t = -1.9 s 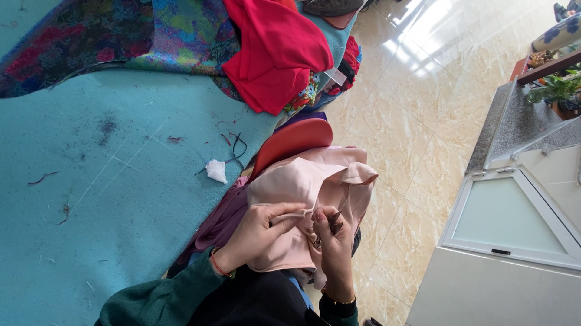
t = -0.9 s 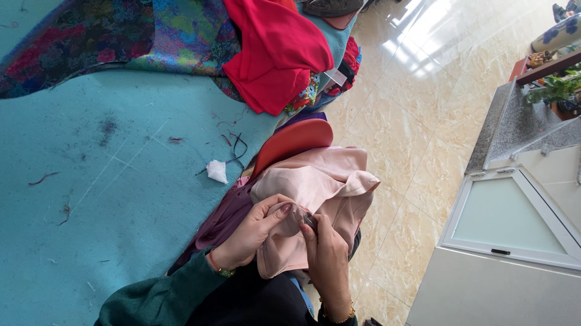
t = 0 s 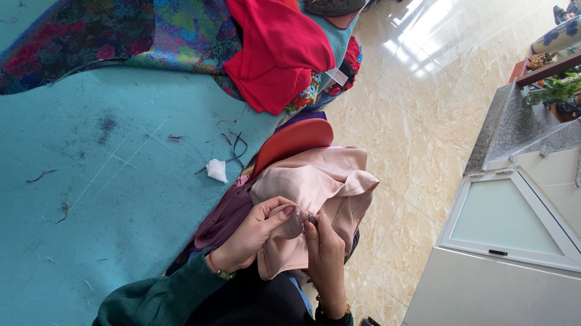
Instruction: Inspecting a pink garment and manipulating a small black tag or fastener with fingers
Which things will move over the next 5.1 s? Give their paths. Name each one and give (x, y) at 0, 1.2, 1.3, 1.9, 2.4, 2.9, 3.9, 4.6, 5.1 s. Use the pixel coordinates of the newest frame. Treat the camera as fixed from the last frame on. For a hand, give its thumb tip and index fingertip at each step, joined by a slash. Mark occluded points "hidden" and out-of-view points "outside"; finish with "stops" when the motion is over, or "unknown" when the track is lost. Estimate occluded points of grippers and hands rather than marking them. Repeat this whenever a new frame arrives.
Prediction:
small metal thread snips: (311, 221) (330, 235) (330, 235) (324, 235) (324, 241) (319, 244) (321, 239) (323, 241) (331, 246)
left hand: (293, 208)/(299, 212) (288, 208)/(292, 207) (288, 206)/(289, 205) (296, 224)/(299, 206) (298, 219)/(300, 200) (293, 223)/(298, 208) (296, 220)/(296, 227) (304, 223)/(303, 223) (302, 244)/(304, 244)
right hand: (309, 223)/(308, 231) (311, 225)/(325, 212) (286, 234)/(294, 226) (308, 223)/(317, 211) (306, 228)/(316, 215) (300, 229)/(311, 223) (312, 227)/(309, 218) (308, 224)/(304, 226) (308, 242)/(317, 234)

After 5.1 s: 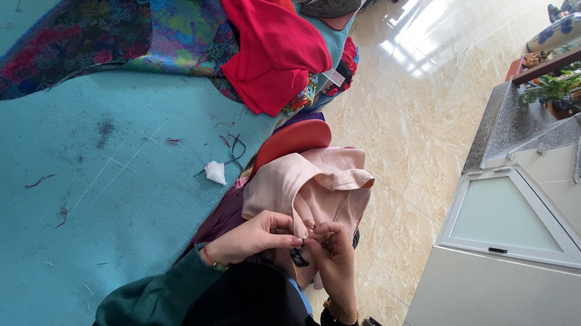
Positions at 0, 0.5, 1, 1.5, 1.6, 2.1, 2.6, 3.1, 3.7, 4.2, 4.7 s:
small metal thread snips: (330, 245) (350, 236) (313, 232) (312, 237) (312, 237) (314, 236) (313, 236) (313, 237) (314, 235) (327, 234) (323, 235)
left hand: (302, 242)/(304, 243) (304, 221)/(308, 219) (304, 217)/(305, 220) (304, 219)/(305, 218) (304, 219)/(305, 219) (305, 215)/(307, 215) (304, 217)/(306, 216) (304, 218)/(304, 220) (305, 219)/(305, 221) (311, 228)/(309, 230) (308, 222)/(307, 223)
right hand: (308, 240)/(317, 233) (347, 231)/(341, 211) (311, 234)/(313, 208) (310, 233)/(311, 208) (310, 233)/(310, 208) (311, 229)/(311, 204) (309, 231)/(311, 204) (310, 231)/(311, 206) (312, 231)/(311, 211) (323, 224)/(316, 232) (319, 239)/(330, 220)

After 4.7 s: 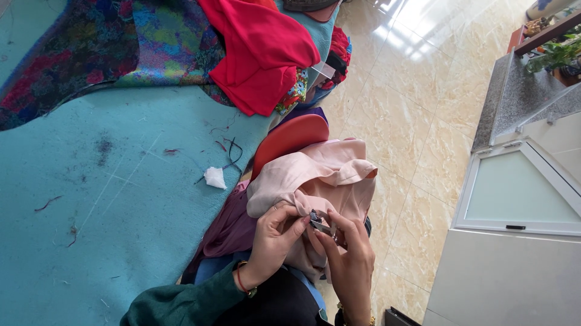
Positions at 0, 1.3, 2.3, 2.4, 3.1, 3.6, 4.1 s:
small metal thread snips: (323, 228) (324, 226) (324, 236) (326, 235) (334, 232) (333, 237) (329, 241)
right hand: (320, 233)/(329, 213) (320, 227)/(323, 225) (300, 227)/(316, 210) (307, 218)/(315, 212) (320, 219)/(317, 221) (320, 224)/(317, 222) (314, 223)/(315, 234)

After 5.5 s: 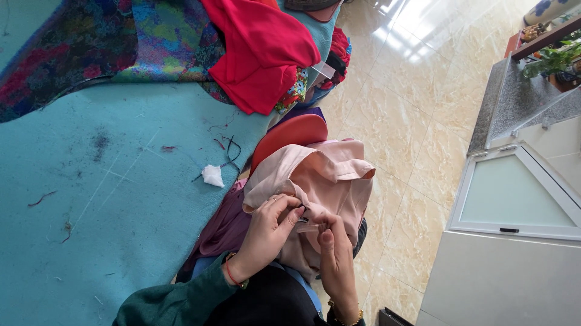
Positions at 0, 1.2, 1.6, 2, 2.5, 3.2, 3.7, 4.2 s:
left hand: (302, 209)/(303, 210) (301, 214)/(303, 214) (302, 215)/(305, 216) (305, 218)/(305, 222) (304, 221)/(305, 225) (303, 219)/(300, 224) (303, 223)/(301, 226) (307, 224)/(307, 227)
right hand: (328, 231)/(314, 223) (316, 223)/(310, 242) (317, 224)/(312, 245) (318, 227)/(315, 248) (318, 225)/(310, 254) (316, 230)/(309, 244) (316, 229)/(309, 248) (328, 225)/(318, 246)

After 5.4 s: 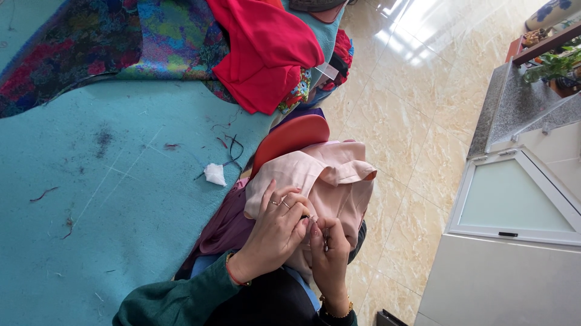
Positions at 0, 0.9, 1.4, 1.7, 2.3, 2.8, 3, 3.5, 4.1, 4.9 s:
small metal thread snips: (324, 244) (337, 237) (334, 241) (331, 236) (359, 239) (336, 230) (354, 222) (344, 240) (318, 237) (320, 236)
left hand: (305, 220)/(306, 222) (317, 223)/(314, 228) (310, 216)/(313, 215) (309, 221)/(313, 213) (305, 213)/(317, 208) (319, 234)/(316, 211) (317, 228)/(321, 228) (313, 220)/(315, 220) stops
right hand: (317, 227)/(314, 233) (327, 222)/(322, 228) (317, 224)/(321, 217) (322, 222)/(324, 219) (356, 227)/(337, 239) (324, 214)/(321, 224) (341, 212)/(338, 213) (343, 233)/(327, 222) (317, 239)/(317, 210) (318, 239)/(316, 209)

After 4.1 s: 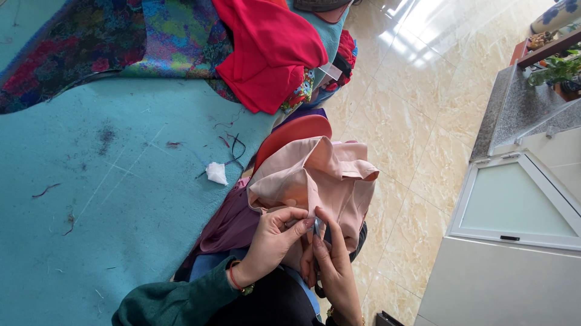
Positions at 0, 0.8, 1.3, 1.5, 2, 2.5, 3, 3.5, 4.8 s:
right hand: (317, 239)/(317, 211) (317, 240)/(316, 210) (315, 236)/(311, 215) (320, 237)/(314, 212) (320, 252)/(333, 261) (319, 237)/(327, 227) (318, 234)/(326, 230) (317, 233)/(320, 229) (316, 231)/(321, 233)

